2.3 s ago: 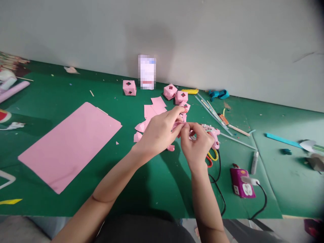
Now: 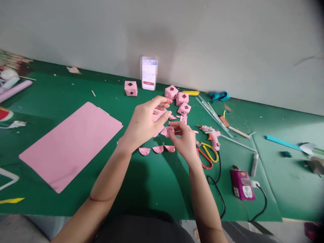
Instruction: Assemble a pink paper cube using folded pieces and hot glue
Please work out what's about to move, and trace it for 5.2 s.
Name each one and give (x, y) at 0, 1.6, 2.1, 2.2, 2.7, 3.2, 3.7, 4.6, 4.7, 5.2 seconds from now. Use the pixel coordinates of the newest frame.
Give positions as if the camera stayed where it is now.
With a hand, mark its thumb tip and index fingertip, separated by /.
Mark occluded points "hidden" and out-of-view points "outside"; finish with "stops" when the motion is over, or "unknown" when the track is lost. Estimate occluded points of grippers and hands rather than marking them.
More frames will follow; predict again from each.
folded pink paper piece: (165, 120) (176, 124) (173, 121) (173, 121) (166, 117) stops
pink hot glue gun: (213, 135) (213, 135) (213, 135) (215, 135) (223, 119) (202, 118) (201, 118) (203, 119) stops
left hand: (170, 113)/(172, 104) (175, 121)/(175, 111) (167, 119)/(170, 110) (167, 120)/(170, 110) (161, 115)/(164, 106) stops
right hand: (170, 130)/(168, 125) (180, 122)/(178, 124) (214, 133)/(219, 141) (207, 138)/(215, 143) (206, 127)/(216, 124) (195, 128)/(201, 130) (196, 127)/(200, 130) stops

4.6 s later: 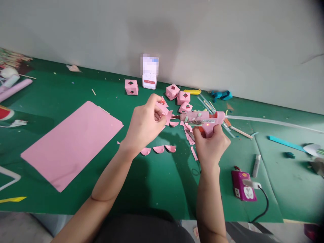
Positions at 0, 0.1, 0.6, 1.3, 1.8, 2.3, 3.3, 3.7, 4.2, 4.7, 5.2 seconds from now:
folded pink paper piece: (168, 117) (168, 117) (169, 117) (168, 116) (169, 117) (174, 122) (175, 127) stops
pink hot glue gun: (206, 121) (206, 121) (207, 121) (203, 121) (221, 128) (220, 130) (217, 138) stops
left hand: (162, 116)/(165, 104) (161, 117)/(165, 105) (162, 117)/(166, 106) (161, 116)/(164, 103) (163, 116)/(163, 100) (169, 121)/(168, 104) (172, 125)/(174, 109) (172, 126)/(174, 109) (173, 126)/(175, 110) (173, 127)/(175, 111) (173, 128)/(177, 113)
right hand: (198, 128)/(202, 128) (198, 128)/(202, 128) (198, 128)/(202, 128) (196, 130)/(202, 132) (215, 133)/(219, 136) (200, 122)/(198, 121) (176, 126)/(177, 130) (177, 126)/(178, 132) (177, 127)/(179, 134) (176, 127)/(176, 131) (176, 127)/(178, 133)

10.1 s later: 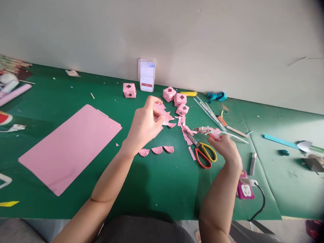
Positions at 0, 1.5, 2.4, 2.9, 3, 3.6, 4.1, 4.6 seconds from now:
pink hot glue gun: hidden (209, 118) (202, 119) (205, 119) (204, 119) (208, 118) stops
left hand: (161, 117)/(162, 105) (164, 116)/(163, 106) (166, 117)/(164, 106) (165, 118)/(164, 107) (167, 118)/(165, 108) stops

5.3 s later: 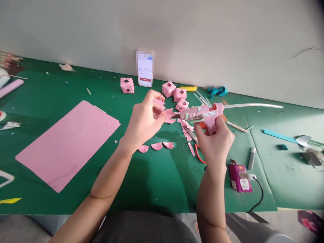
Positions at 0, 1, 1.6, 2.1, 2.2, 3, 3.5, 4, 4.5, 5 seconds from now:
folded pink paper piece: (169, 115) (171, 117) (175, 123) (177, 125) (177, 125) (175, 123) (174, 120) (175, 120) (176, 125) (176, 120)
pink hot glue gun: (207, 114) (221, 115) (215, 122) (211, 128) stops
left hand: (166, 113)/(164, 101) (166, 114)/(165, 102) (172, 118)/(171, 106) (175, 121)/(175, 107) (175, 121)/(174, 108) (173, 120)/(173, 107) (172, 118)/(171, 105) (173, 118)/(171, 105) (176, 122)/(176, 108) (174, 117)/(174, 104)
right hand: (198, 125)/(211, 132) (212, 123)/(218, 126) (198, 120)/(199, 119) (183, 126)/(182, 126) (180, 126)/(180, 126) (177, 121)/(175, 126) (185, 118)/(180, 122) (185, 118)/(182, 126) (176, 124)/(175, 129) (182, 118)/(174, 129)

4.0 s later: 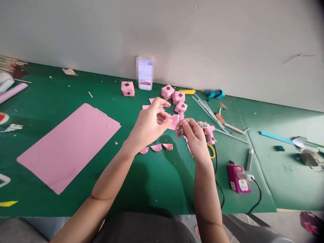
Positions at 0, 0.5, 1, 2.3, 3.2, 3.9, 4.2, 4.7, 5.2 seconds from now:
folded pink paper piece: (174, 122) (175, 126) (174, 122) (174, 121) (174, 121) (174, 120) (174, 121) (167, 115) (165, 114)
left hand: (172, 120)/(170, 108) (174, 124)/(174, 111) (172, 119)/(173, 107) (173, 117)/(174, 109) (176, 120)/(176, 112) (175, 119)/(174, 111) (175, 118)/(173, 109) (164, 113)/(164, 105) (162, 112)/(163, 104)
right hand: (183, 120)/(180, 128) (175, 125)/(174, 130) (180, 120)/(173, 130) (178, 123)/(173, 127) (178, 122)/(176, 128) (177, 121)/(175, 128) (177, 122)/(176, 130) unknown

